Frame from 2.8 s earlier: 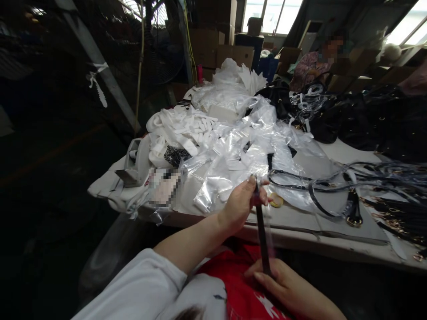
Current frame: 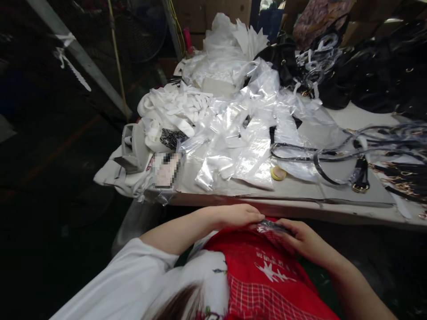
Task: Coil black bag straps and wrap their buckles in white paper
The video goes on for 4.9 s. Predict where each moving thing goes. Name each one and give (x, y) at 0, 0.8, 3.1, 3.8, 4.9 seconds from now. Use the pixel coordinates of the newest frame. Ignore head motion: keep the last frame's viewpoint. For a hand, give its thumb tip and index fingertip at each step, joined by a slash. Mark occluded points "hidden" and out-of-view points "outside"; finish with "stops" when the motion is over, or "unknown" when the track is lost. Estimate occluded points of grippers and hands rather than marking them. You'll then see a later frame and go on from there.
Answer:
black strap in clear plastic sleeve: (268, 228) (282, 205) (291, 212) (260, 197) (244, 162)
left hand: (269, 217)/(257, 227) (281, 196)/(283, 198) (276, 205)/(262, 217) (229, 154)/(239, 156) (219, 138)/(234, 142)
right hand: (275, 232)/(269, 233) (275, 218)/(276, 224) unknown

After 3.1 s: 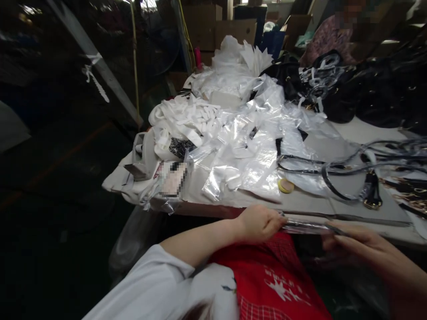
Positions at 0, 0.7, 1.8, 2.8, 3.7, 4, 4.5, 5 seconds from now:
black strap in clear plastic sleeve: (304, 228) (270, 210) (253, 174) (253, 176) (280, 201) (290, 230) (278, 230) (271, 226)
left hand: (287, 220)/(272, 231) (237, 165)/(248, 167) (230, 150)/(246, 155) (238, 162)/(250, 173) (287, 211)/(277, 210) (300, 254)/(279, 242) (284, 218)/(285, 247) (270, 202)/(279, 222)

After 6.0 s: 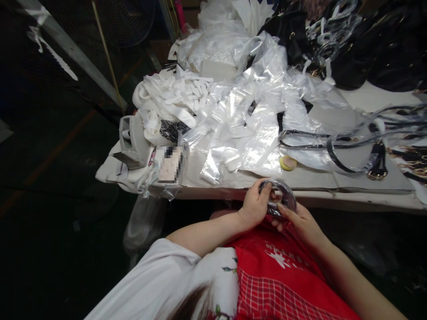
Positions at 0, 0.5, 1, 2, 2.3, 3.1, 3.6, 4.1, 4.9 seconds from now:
black strap in clear plastic sleeve: (278, 197) (282, 210) (280, 231) (262, 234) (264, 235) (263, 230) (265, 231) (263, 230) (268, 236)
white notched paper tie: hidden hidden hidden hidden (300, 164) (314, 233) (283, 234) (275, 237) (273, 210)
left hand: (270, 183)/(273, 183) (284, 190)/(284, 190) (284, 208)/(284, 210) (269, 215)/(267, 219) (269, 214)/(268, 218) (268, 210)/(266, 219) (267, 211)/(267, 218) (268, 209)/(268, 217) (275, 216)/(270, 226)
right hand: (276, 205)/(273, 207) (279, 214)/(279, 219) (279, 228)/(272, 227) (265, 158)/(260, 157) (292, 169)/(290, 166) (298, 234)/(300, 223) (283, 237)/(277, 229) (285, 243)/(268, 236) (272, 208)/(275, 217)

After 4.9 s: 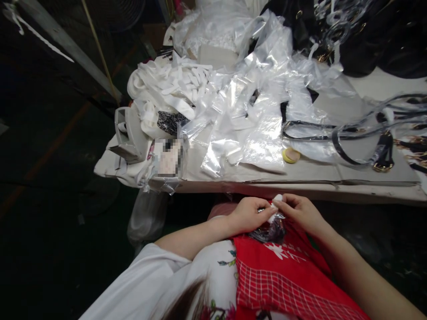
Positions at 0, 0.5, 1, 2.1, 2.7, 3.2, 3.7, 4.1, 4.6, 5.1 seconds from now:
black strap in clear plastic sleeve: (270, 228) (269, 229) (269, 226) (274, 214) (287, 185) hidden hidden hidden hidden hidden
white notched paper tie: (276, 204) (277, 203) (275, 202) (283, 189) (305, 172) hidden hidden hidden hidden hidden
black strap in clear plastic sleeve: (359, 126) (359, 126) (359, 126) (359, 126) (359, 126) (359, 126) (359, 126) (359, 126) (315, 149) (367, 186)
left hand: (277, 209)/(272, 219) (276, 211)/(273, 217) (277, 203)/(271, 217) (270, 183)/(270, 188) (289, 196)/(289, 189) unknown
right hand: (274, 201)/(276, 210) (272, 202)/(272, 202) (281, 205)/(274, 201) (299, 186)/(291, 189) (294, 188)/(285, 184) unknown

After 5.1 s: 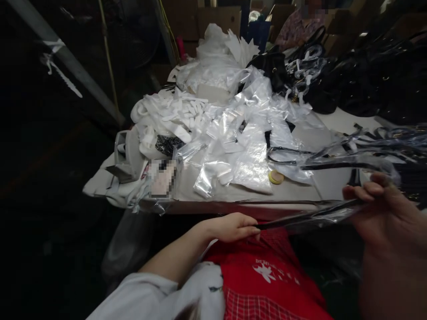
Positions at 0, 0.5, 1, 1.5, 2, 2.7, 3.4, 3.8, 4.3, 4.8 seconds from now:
black strap in clear plastic sleeve: (347, 206) (326, 206) (367, 237) (343, 256) (263, 239) (267, 238) (270, 209) (281, 209) (277, 208) (297, 214)
left hand: (262, 232)/(258, 242) (263, 209)/(277, 222) (259, 229)/(246, 237) (271, 240)/(260, 245) (255, 250)/(256, 241) (253, 235)/(245, 247) (263, 185)/(273, 188) (281, 212)/(285, 203) (278, 195)/(281, 220) (289, 225)/(279, 232)
right hand: (385, 182)/(382, 177) (358, 180)/(358, 176) unknown

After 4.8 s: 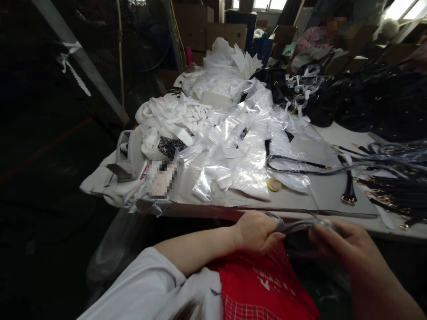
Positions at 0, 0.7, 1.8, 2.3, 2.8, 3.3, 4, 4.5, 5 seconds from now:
black strap in clear plastic sleeve: (294, 224) (287, 230) (280, 227) (251, 185) (269, 209) (270, 226) (267, 221) (268, 224) (269, 236)
left hand: (287, 232)/(276, 240) (285, 233)/(272, 238) (281, 212)/(271, 240) (238, 164)/(250, 178) (281, 227)/(266, 216) (273, 230)/(259, 244) (262, 199)/(273, 221) (271, 209)/(271, 207) (269, 215)/(273, 219)
right hand: (307, 230)/(304, 238) (300, 235)/(293, 246) (294, 233)/(285, 235) (276, 224)/(269, 214) (286, 230)/(279, 243) (277, 227)/(270, 229) (273, 221)/(266, 220) (271, 222)/(266, 221) (271, 234)/(264, 229)

